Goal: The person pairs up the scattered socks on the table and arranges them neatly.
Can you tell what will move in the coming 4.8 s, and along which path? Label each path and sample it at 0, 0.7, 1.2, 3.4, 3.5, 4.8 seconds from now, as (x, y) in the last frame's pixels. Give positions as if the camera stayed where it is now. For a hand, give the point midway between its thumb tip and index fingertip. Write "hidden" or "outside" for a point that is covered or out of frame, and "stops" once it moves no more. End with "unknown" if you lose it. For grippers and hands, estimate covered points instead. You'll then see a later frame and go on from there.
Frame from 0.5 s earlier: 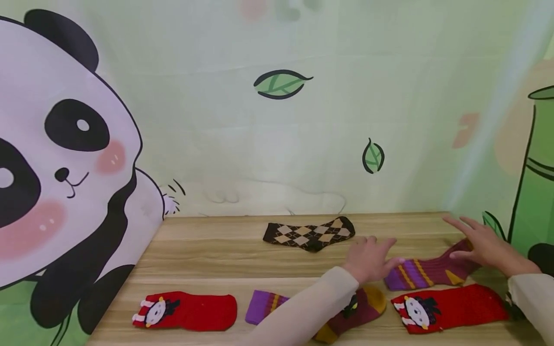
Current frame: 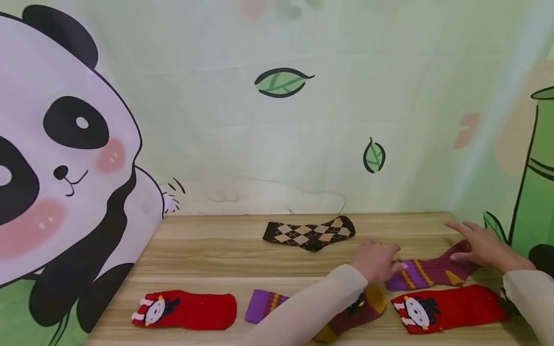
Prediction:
left hand: (391, 251) (390, 260) (388, 263) (389, 262) (389, 261) (383, 251)

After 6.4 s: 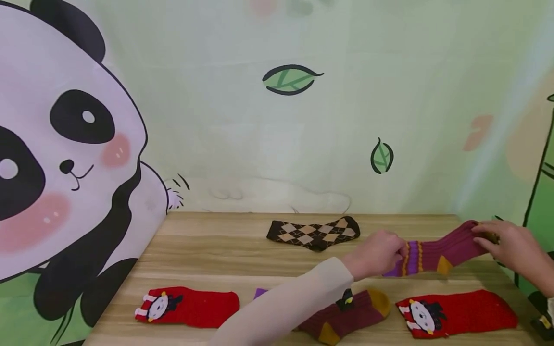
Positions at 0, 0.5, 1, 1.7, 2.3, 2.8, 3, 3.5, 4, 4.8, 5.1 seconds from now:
purple striped sock with yellow heel: (439, 254) (437, 252) (433, 252) (425, 253) (415, 256) (406, 259) (400, 260) (387, 264) (372, 269) (352, 279) (344, 287)
left hand: (390, 249) (388, 248) (382, 248) (373, 251) (365, 252) (354, 253) (349, 255) (333, 258) (318, 262) (296, 264) (287, 269)
right hand: (455, 232) (456, 232) (454, 231) (447, 233) (437, 234) (426, 237) (417, 237) (407, 242) (392, 249) (375, 255) (369, 263)

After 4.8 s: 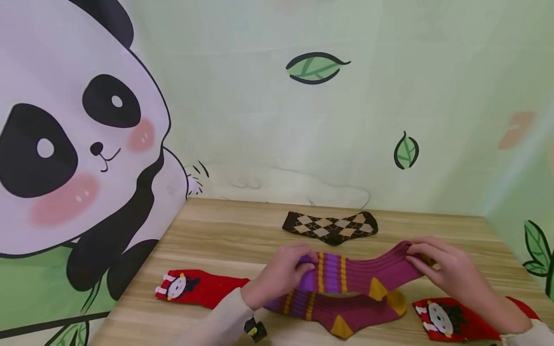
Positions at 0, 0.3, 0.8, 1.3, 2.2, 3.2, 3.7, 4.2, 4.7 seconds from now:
purple striped sock with yellow heel: (369, 275) (360, 282) (345, 298) (339, 305) stops
left hand: (311, 256) (302, 260) (289, 271) (283, 275) (280, 279) stops
right hand: (394, 253) (388, 260) (374, 278) (366, 287) (365, 289) (376, 286) stops

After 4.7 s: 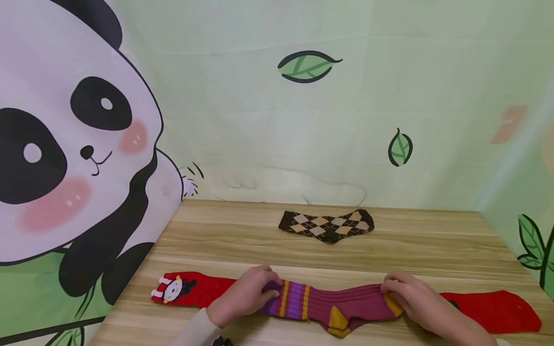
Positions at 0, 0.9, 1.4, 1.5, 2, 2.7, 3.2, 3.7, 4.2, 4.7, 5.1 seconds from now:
purple striped sock with yellow heel: (332, 306) (333, 306) (332, 305) (332, 305) (332, 305) (330, 292) (329, 277) (329, 262) (328, 253) (327, 248) (327, 247)
purple striped sock with yellow heel: hidden (333, 310) (332, 309) (332, 309) (331, 309) (330, 296) (329, 281) (329, 266) (328, 256) (327, 251) (327, 251)
left hand: (278, 280) (293, 290) (292, 299) (292, 300) (292, 300) (292, 283) (289, 270) (290, 256) (290, 249) (290, 243) (290, 242)
right hand: (373, 284) (354, 292) (355, 299) (355, 300) (355, 300) (354, 287) (353, 273) (352, 257) (350, 247) (349, 242) (348, 241)

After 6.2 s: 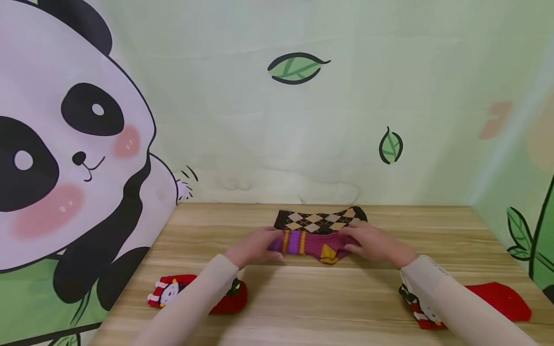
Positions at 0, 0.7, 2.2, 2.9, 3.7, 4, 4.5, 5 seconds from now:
red sock with cartoon face: (187, 285) (187, 285) (187, 285) (187, 285) (187, 285) (187, 285) (196, 293) (196, 293)
left hand: (281, 241) (238, 247) (182, 269) (175, 274) stops
right hand: (333, 235) (308, 236) (248, 254) (229, 265) (218, 279) (219, 285) (220, 289) (220, 290)

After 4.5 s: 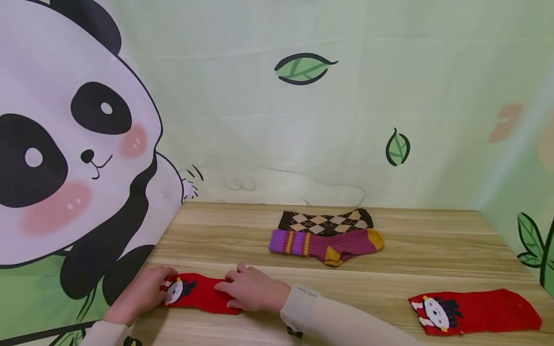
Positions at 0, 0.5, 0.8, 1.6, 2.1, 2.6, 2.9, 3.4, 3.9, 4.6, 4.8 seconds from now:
red sock with cartoon face: (202, 293) (202, 293) (202, 293) (202, 293) (201, 292) (200, 293) (198, 291) (196, 290) (195, 287) stops
left hand: (179, 277) (180, 277) (179, 277) (180, 276) (177, 281) (176, 275) (173, 272) (172, 270) (171, 266) stops
right hand: (223, 288) (223, 290) (223, 290) (223, 287) (230, 291) (227, 287) (227, 284) (226, 281) (225, 280) (228, 276) (228, 275)

